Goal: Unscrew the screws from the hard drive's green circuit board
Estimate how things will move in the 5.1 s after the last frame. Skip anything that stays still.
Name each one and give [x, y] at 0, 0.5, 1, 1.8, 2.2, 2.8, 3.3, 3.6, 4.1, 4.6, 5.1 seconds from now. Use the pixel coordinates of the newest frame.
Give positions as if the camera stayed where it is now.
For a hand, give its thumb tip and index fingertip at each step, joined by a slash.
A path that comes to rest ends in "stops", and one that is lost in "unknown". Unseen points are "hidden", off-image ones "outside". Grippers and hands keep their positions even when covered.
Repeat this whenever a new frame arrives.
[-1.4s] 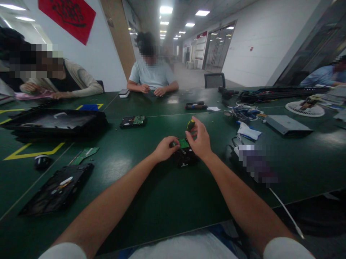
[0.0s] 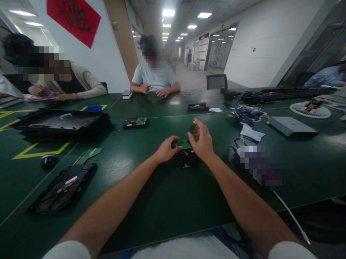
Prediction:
left hand: [181, 147]/[180, 138] [175, 142]/[181, 139] stops

